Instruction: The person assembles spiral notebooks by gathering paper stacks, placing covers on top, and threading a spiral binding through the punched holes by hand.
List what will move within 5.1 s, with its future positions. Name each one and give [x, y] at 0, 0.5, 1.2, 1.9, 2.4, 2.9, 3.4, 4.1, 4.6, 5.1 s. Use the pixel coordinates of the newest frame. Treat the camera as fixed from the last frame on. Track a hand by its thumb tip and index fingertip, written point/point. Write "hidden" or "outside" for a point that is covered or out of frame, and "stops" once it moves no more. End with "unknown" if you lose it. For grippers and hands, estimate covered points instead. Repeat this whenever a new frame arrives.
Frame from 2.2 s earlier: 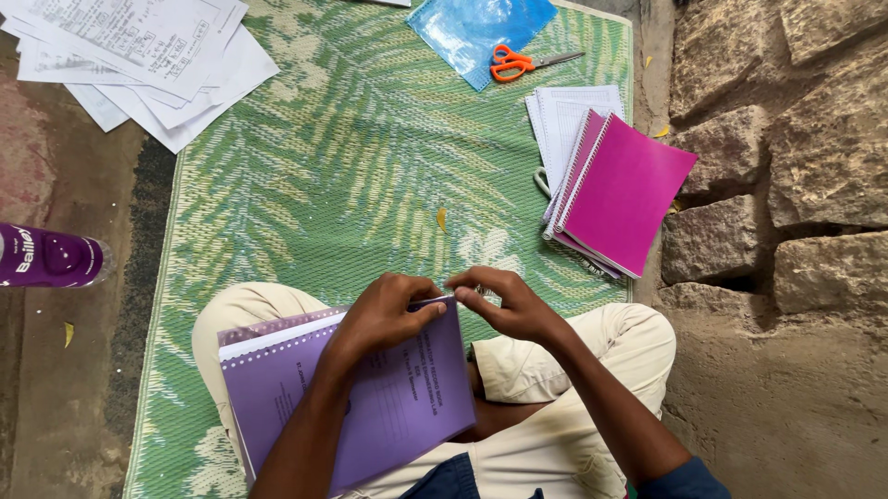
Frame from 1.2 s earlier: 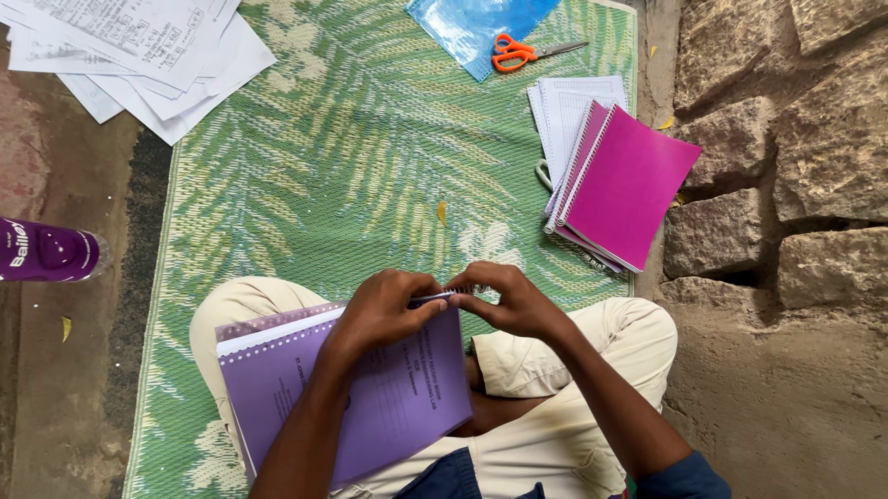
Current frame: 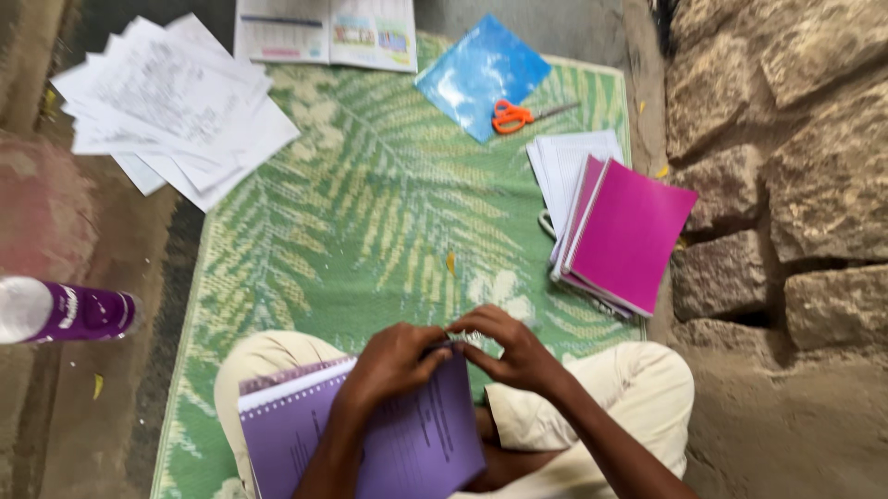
purple-covered punched paper stack: [364, 432] [366, 426] [366, 434] [363, 434] [358, 432] [354, 434] [359, 434] [365, 439] [361, 452] [366, 452]
clear spiral binding coil: [470, 337] [475, 338] [477, 337] [483, 338] [477, 339] [477, 341] [479, 337] [478, 341] [476, 354] [476, 360]
left hand: [447, 356]/[445, 341] [446, 357]/[443, 347] [448, 355]/[445, 346] [454, 349]/[453, 338] [455, 347]/[441, 341] [446, 359]/[436, 344] [447, 354]/[444, 336] [439, 362]/[433, 348] [434, 372]/[439, 361] [448, 374]/[446, 360]
right hand: [461, 350]/[455, 332] [457, 351]/[456, 343] [462, 346]/[457, 335] [468, 343]/[461, 334] [463, 345]/[460, 332] [458, 344]/[454, 337] [459, 343]/[459, 335] [459, 348]/[458, 338] [457, 361]/[454, 352] [462, 369]/[458, 360]

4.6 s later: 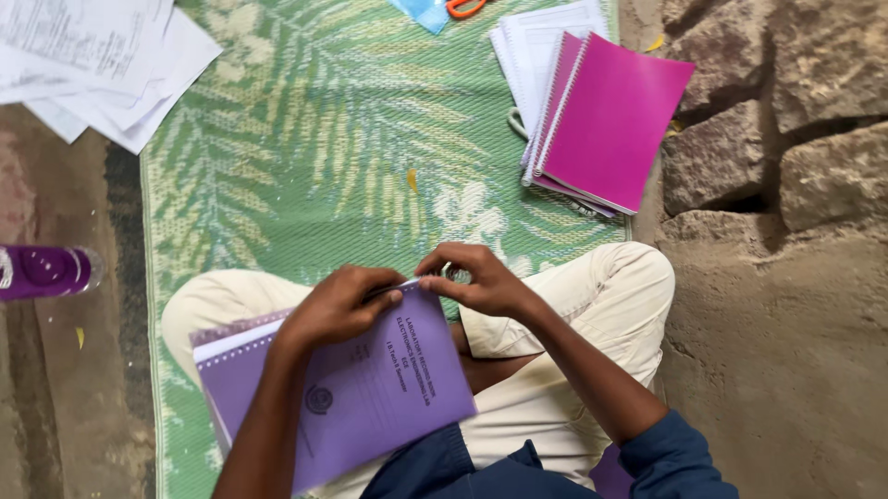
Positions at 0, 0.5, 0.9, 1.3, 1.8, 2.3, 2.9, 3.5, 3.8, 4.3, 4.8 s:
purple-covered punched paper stack: [333, 385] [341, 383] [345, 384] [340, 381] [342, 379] [340, 380] [342, 381] [342, 379] [342, 382] [343, 382] [376, 362]
clear spiral binding coil: [444, 274] [446, 279] [452, 280] [457, 279] [449, 282] [451, 281] [454, 283] [453, 280] [457, 282] [463, 279] [503, 252]
left hand: [400, 299]/[407, 285] [417, 298]/[417, 282] [422, 295]/[422, 281] [421, 295]/[423, 281] [421, 296]/[426, 280] [422, 298]/[424, 282] [421, 299]/[423, 283] [422, 300]/[423, 286] [421, 299]/[423, 282] [422, 302]/[425, 285] [254, 365]/[251, 307]
right hand: [424, 284]/[420, 275] [432, 291]/[427, 282] [433, 285]/[436, 278] [435, 279]/[435, 277] [429, 288]/[435, 277] [437, 295]/[439, 280] [433, 294]/[439, 284] [434, 305]/[431, 270] [439, 296]/[444, 286] [438, 300]/[441, 279] [475, 307]/[468, 303]

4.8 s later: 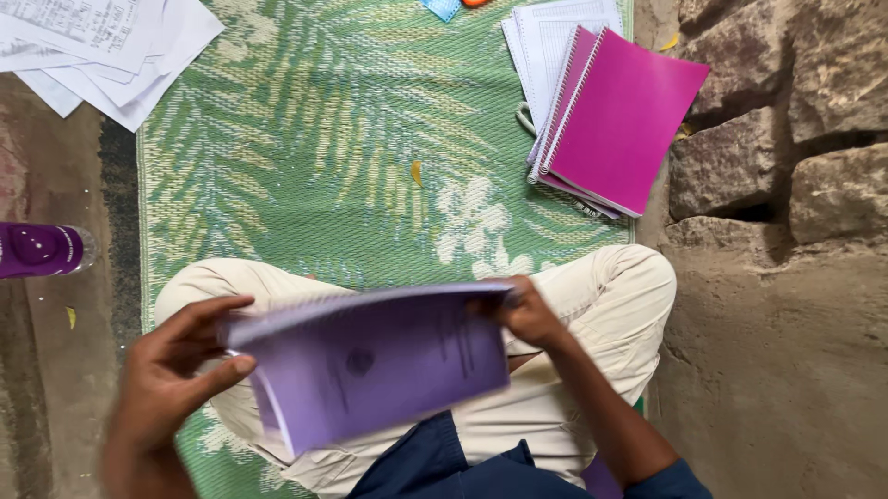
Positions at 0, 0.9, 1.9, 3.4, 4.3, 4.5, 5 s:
purple-covered punched paper stack: [377, 360] [464, 191] [465, 228] [397, 394] [393, 400] stops
clear spiral binding coil: [508, 255] [571, 215] [574, 227] [512, 298] stops
left hand: [258, 360]/[256, 302] [410, 231]/[401, 217] [403, 232]/[406, 220] [459, 319]/[451, 318] [463, 319]/[461, 311] [475, 312]/[472, 303] [462, 322]/[466, 304]
right hand: [477, 309]/[471, 305] [517, 216]/[521, 204] [525, 233]/[523, 223] [483, 307]/[478, 294] stops

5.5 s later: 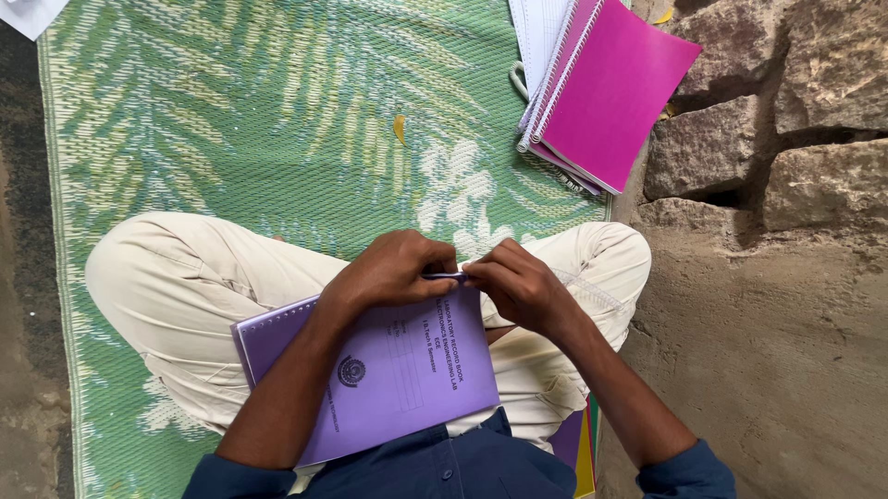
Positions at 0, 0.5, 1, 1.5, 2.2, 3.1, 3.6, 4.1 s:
left hand: [449, 287]/[446, 272] [456, 290]/[454, 275] [461, 293]/[459, 279] [461, 291]/[460, 276] [457, 291]/[462, 281] [464, 294]/[461, 282] [463, 288]/[472, 277] [457, 294]/[456, 277]
right hand: [469, 283]/[468, 270] [471, 281]/[469, 268] [475, 265]/[476, 268] [478, 285]/[473, 270] [471, 279]/[478, 270] [483, 288]/[481, 276] stops

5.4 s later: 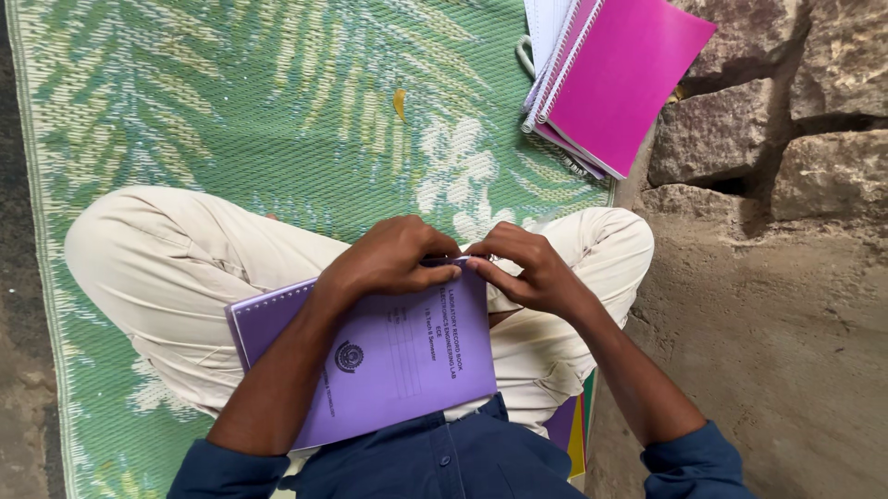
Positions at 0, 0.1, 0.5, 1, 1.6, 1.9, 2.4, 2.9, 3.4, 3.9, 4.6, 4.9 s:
clear spiral binding coil: [524, 238] [525, 232] [526, 235] [531, 232] [523, 235] [531, 234] [514, 255] [510, 257] [516, 265] [523, 255] [548, 259] [528, 260]
left hand: [453, 274]/[455, 259] [455, 274]/[456, 259] [452, 275]/[453, 262] [455, 278]/[460, 263] [454, 277]/[462, 264] [458, 277]/[461, 262] [461, 280]/[463, 268] [460, 280]/[462, 265] [465, 287]/[455, 276] [454, 307]/[470, 287] [463, 313]/[475, 291] [455, 312]/[481, 285]
right hand: [473, 268]/[472, 257] [474, 266]/[475, 257] [468, 268]/[470, 255] [476, 270]/[474, 253] [473, 269]/[477, 259] [474, 267]/[477, 254] [479, 276]/[484, 250] [482, 278]/[481, 257] [485, 287]/[491, 263] [494, 307]/[508, 288] [495, 326]/[516, 305] [499, 322]/[487, 286]

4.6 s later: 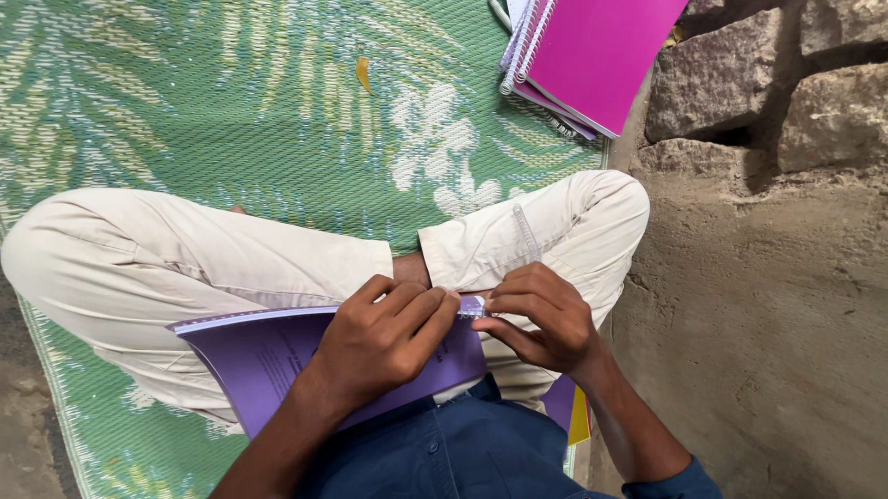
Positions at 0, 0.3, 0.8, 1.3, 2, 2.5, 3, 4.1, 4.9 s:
clear spiral binding coil: [527, 252] [508, 251] [488, 265] [513, 218] [467, 254] [470, 254] stops
left hand: [435, 318]/[447, 295] [427, 316]/[453, 287] [425, 300]/[424, 288] [434, 273]/[426, 252] [429, 272]/[427, 255] [423, 275]/[422, 261] [433, 273]/[424, 256] stops
right hand: [473, 327]/[493, 306] [479, 319]/[463, 284] [469, 302]/[457, 284] [450, 257]/[451, 242] [450, 266]/[438, 251] [432, 268]/[430, 262] [441, 263]/[432, 245] [445, 269]/[432, 258] [443, 258]/[446, 249]

